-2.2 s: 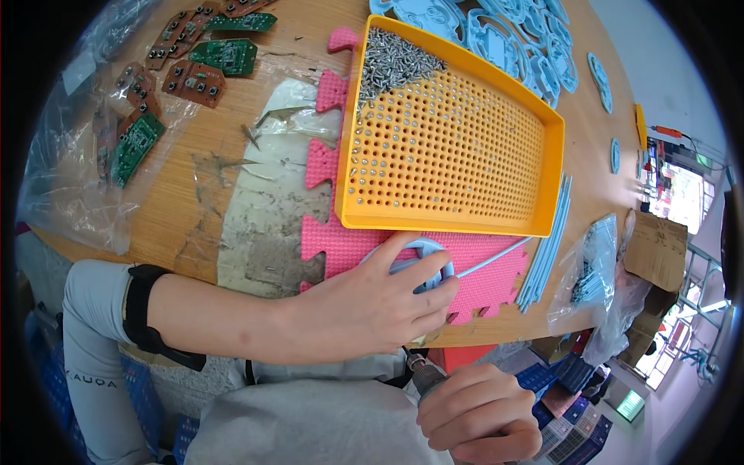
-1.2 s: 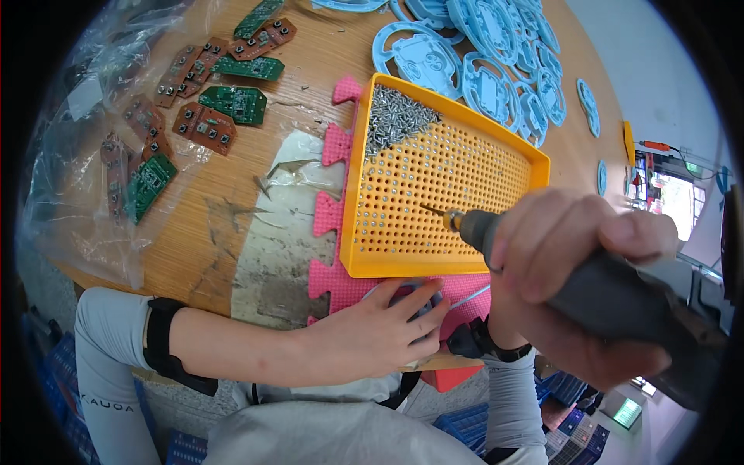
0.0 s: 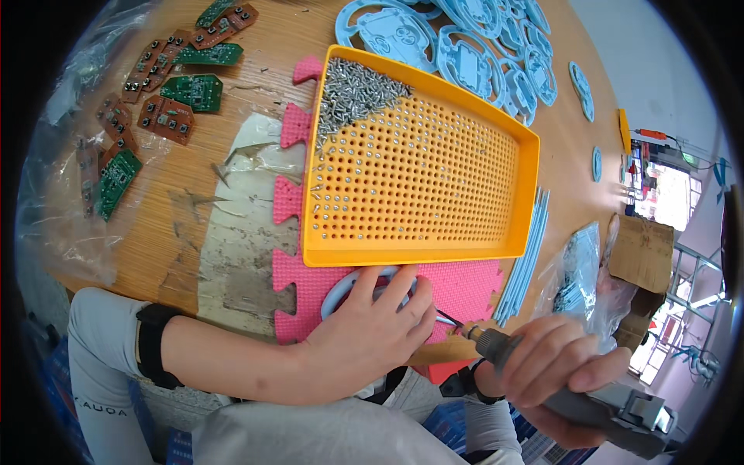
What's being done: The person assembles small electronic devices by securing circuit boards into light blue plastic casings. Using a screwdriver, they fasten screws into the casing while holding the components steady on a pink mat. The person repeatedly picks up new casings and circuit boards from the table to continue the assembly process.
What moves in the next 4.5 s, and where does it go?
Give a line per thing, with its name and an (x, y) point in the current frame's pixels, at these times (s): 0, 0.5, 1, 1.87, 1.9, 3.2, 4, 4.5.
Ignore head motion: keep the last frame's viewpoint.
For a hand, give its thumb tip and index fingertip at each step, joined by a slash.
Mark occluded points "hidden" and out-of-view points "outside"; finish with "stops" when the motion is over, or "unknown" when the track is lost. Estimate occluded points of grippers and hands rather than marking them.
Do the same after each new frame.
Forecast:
gray electric screwdriver: (570, 395) (556, 387) (550, 389) (596, 425) (598, 425) (567, 245) stops
light blue round casing base: (520, 95) (520, 95) (520, 95) (520, 95) (520, 95) (572, 96) (369, 294) (360, 309)
brown circuit board: (166, 119) (166, 119) (166, 119) (166, 119) (166, 119) (166, 119) (314, 314) (368, 324)
left hand: (397, 341)/(415, 313) (396, 345)/(415, 319) (397, 344)/(413, 318) (390, 340)/(419, 305) (388, 339)/(420, 303) (172, 165)/(169, 154) (294, 311)/(295, 297) (345, 328)/(360, 319)
right hand: (586, 455)/(583, 376) (563, 444)/(556, 363) (543, 432)/(547, 363) (540, 461)/(554, 383) (552, 463)/(571, 385) (554, 105)/(576, 93) (372, 332)/(422, 294) (378, 323)/(407, 286)

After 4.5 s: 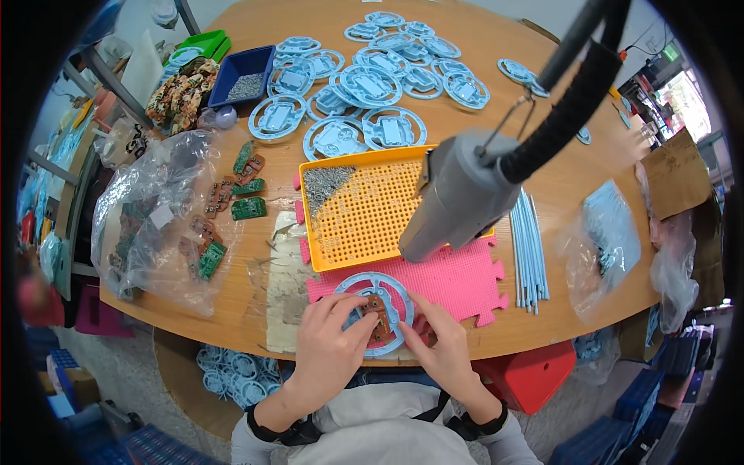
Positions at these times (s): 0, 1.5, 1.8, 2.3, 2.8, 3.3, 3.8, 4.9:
thin light blue rod: hidden hidden hidden (451, 311) (445, 307) (444, 306) (444, 304) (440, 301)
left hand: (367, 330)/(373, 318) (373, 342)/(361, 318) (376, 344)/(363, 318) (374, 346)/(363, 316) (377, 346)/(365, 317) (374, 347)/(367, 315) (375, 347)/(367, 315) (383, 345)/(376, 313)
right hand: (401, 329)/(410, 292) (511, 239)/(518, 241) (523, 247)/(523, 244) (461, 316)/(452, 305) (453, 308)/(445, 303) (452, 306)/(443, 301) (452, 304)/(442, 300) (441, 309)/(434, 296)

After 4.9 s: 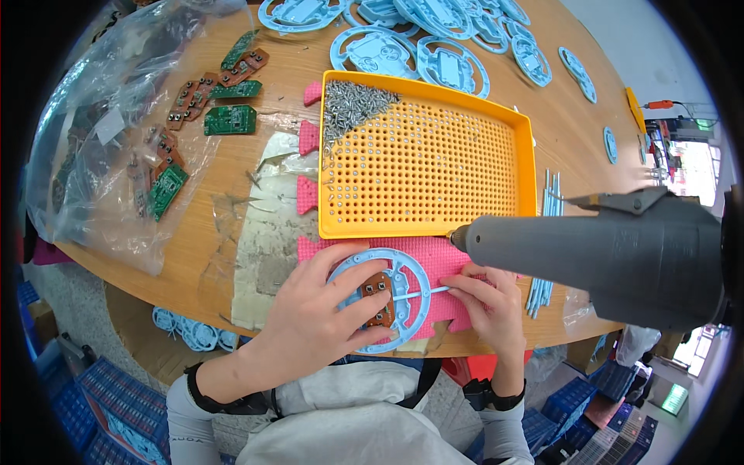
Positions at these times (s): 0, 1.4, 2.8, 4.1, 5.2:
gray electric screwdriver: (610, 253) (577, 159) (513, 417) (560, 145) (510, 431)
right hand: (450, 296)/(447, 280) (559, 150)/(457, 44) (441, 459)/(470, 375) (601, 133)/(423, 24) outside/(436, 439)

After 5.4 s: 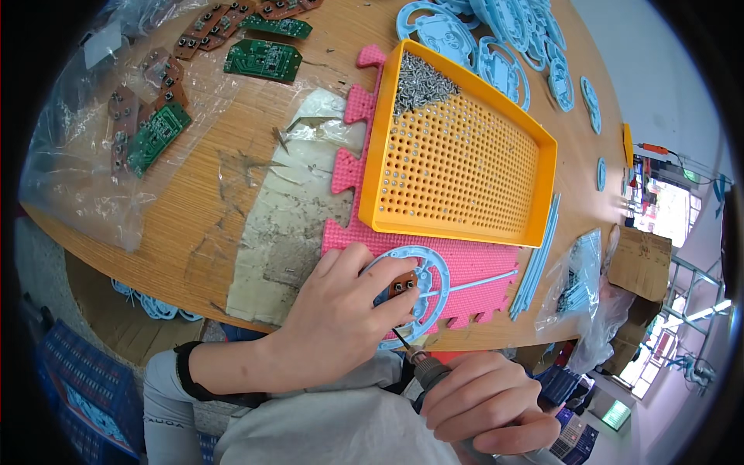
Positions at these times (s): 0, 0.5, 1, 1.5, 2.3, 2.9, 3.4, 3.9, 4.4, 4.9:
gray electric screwdriver: (488, 432) (525, 410) (623, 182) (618, 174) (527, 417) (510, 415) (622, 345) (607, 185) (629, 235) (571, 381)
right hand: (478, 455)/(492, 434) (516, 448)/(523, 428) (682, 273)/(617, 90) (677, 236)/(570, 68) (503, 427)/(512, 411) (494, 436)/(496, 413) (653, 413)/(664, 336) (671, 253)/(590, 97) (681, 316)/(649, 158) (564, 448)/(571, 354)

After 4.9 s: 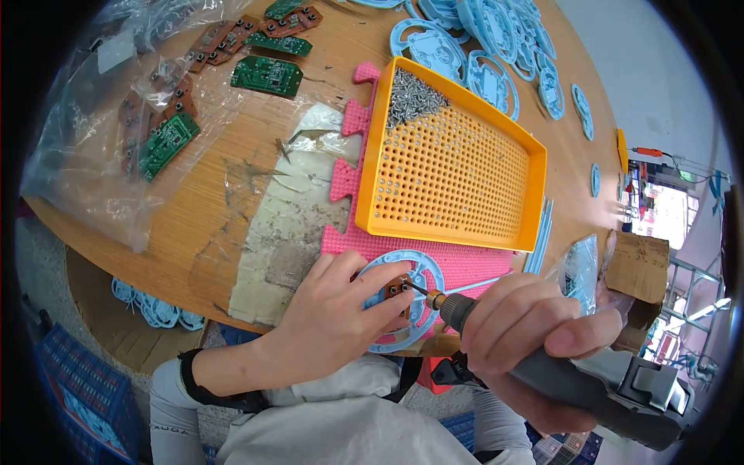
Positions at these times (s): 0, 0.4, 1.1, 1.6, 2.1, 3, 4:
gray electric screwdriver: (564, 372) (555, 372) (618, 316) (623, 280) stops
light blue round casing base: (398, 300) (399, 300) (397, 310) (420, 327) hidden hidden (444, 349)
brown circuit board: (398, 292) (398, 292) (387, 293) (376, 300) hidden hidden hidden
thin light blue rod: (470, 286) (464, 289) (470, 309) (508, 314) (474, 288) (481, 289) (532, 335)
light blue round casing cover: (580, 101) (580, 101) (580, 101) (580, 101) (580, 101) (566, 124) (420, 376)
light blue round casing cover: (594, 180) (594, 180) (594, 180) (594, 180) (598, 185) (567, 167) (567, 167)
light blue round casing cover: (588, 126) (588, 126) (588, 126) (588, 126) (588, 126) (575, 148) (594, 185)
left hand: (397, 327)/(404, 299) (399, 326)/(404, 298) (386, 323)/(399, 302) (357, 311)/(372, 282) (299, 297)/(294, 254) (308, 298)/(298, 255) (369, 348)/(377, 295)
right hand: (561, 439)/(560, 343) (544, 450)/(543, 334) (571, 339)/(555, 256) (576, 175)/(566, 153) (568, 168)/(575, 176) (540, 123)/(557, 118) (441, 372)/(475, 347)

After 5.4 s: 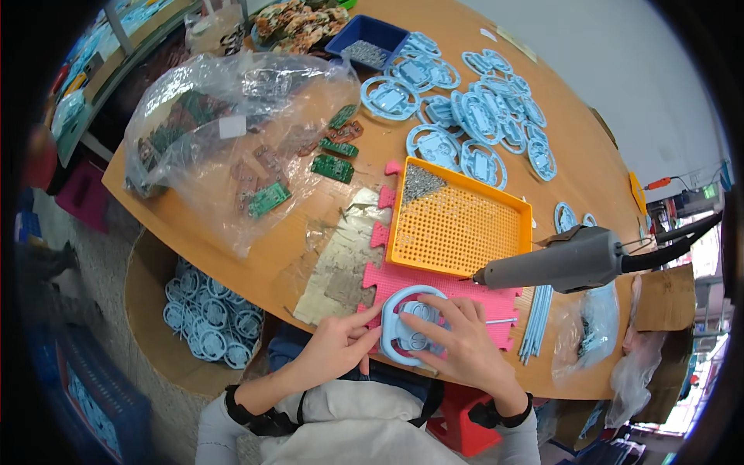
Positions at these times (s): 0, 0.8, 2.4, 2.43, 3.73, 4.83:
gray electric screwdriver: (558, 262) (558, 262) (558, 262) (558, 262) (558, 262) (535, 188)
light blue round casing base: (416, 329) (416, 325) (414, 342) (414, 342) (421, 311) (422, 327)
thin light blue rod: (488, 322) (488, 319) (508, 350) (508, 351) (461, 310) (472, 323)
light blue round casing cover: (416, 324) (417, 320) (420, 352) (421, 353) (421, 310) (420, 322)
left hand: (379, 334)/(387, 301) (399, 330)/(398, 302) (421, 353)/(415, 329) (423, 352)/(417, 327) (420, 361)/(447, 346) (418, 363)/(453, 347)
right hand: (420, 355)/(403, 321) (391, 362)/(398, 301) (419, 375)/(431, 348) (418, 375)/(431, 348) (495, 302)/(530, 257) (558, 202)/(519, 167)

